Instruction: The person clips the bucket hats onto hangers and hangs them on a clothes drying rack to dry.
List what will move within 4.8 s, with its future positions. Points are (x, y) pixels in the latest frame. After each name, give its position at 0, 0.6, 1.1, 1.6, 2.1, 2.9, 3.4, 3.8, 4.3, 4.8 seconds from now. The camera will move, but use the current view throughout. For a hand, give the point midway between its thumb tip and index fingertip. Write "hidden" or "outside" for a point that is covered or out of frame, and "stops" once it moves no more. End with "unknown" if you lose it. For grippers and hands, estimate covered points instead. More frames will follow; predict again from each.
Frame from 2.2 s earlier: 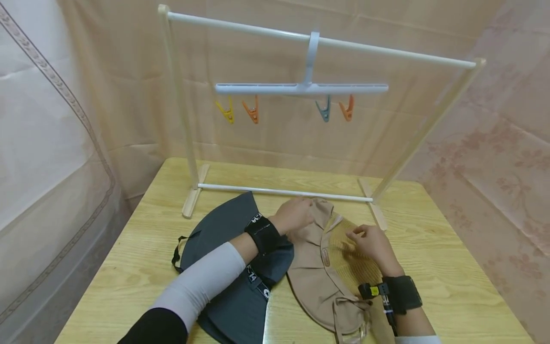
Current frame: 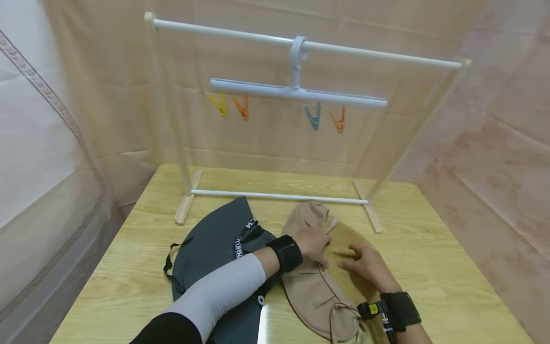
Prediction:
right hand: (344, 254) (345, 255) (342, 261) (344, 256) (343, 257) (343, 254) (365, 247) (374, 257) stops

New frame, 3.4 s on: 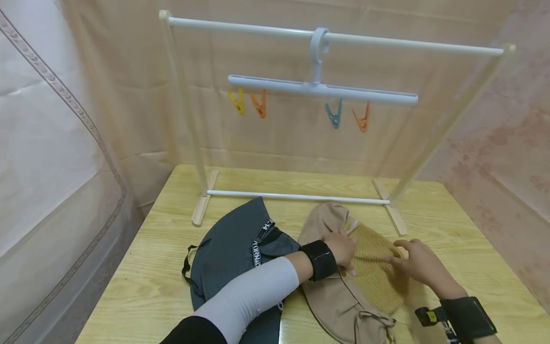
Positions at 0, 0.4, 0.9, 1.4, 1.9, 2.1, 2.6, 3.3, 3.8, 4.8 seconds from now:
right hand: (389, 252) (399, 262) (398, 265) (399, 264) (398, 265) (399, 265) (398, 265) (404, 267) (411, 276) (402, 279)

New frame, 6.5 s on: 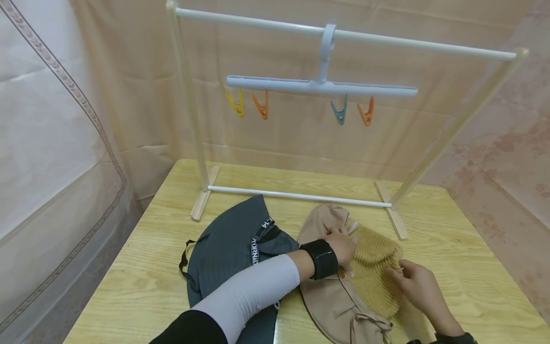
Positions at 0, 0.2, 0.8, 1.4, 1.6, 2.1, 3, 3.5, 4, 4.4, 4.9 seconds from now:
left hand: (354, 261) (354, 261) (354, 259) (354, 258) (354, 259) (354, 259) (354, 253) (370, 237) (385, 223) (384, 219) (379, 228)
right hand: (395, 274) (393, 272) (388, 269) (385, 266) (387, 266) (383, 266) (392, 263) (401, 254) (395, 247) (391, 248) (392, 254)

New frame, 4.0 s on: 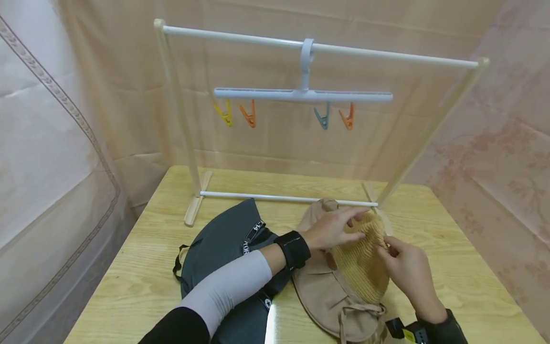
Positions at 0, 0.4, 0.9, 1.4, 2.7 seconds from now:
beige bucket hat with straw-colored woven crown: (341, 270) (339, 270) (336, 271) (339, 268) (340, 255)
left hand: (368, 222) (367, 219) (363, 227) (360, 223) (350, 205)
right hand: (377, 244) (373, 246) (374, 251) (370, 241) (363, 227)

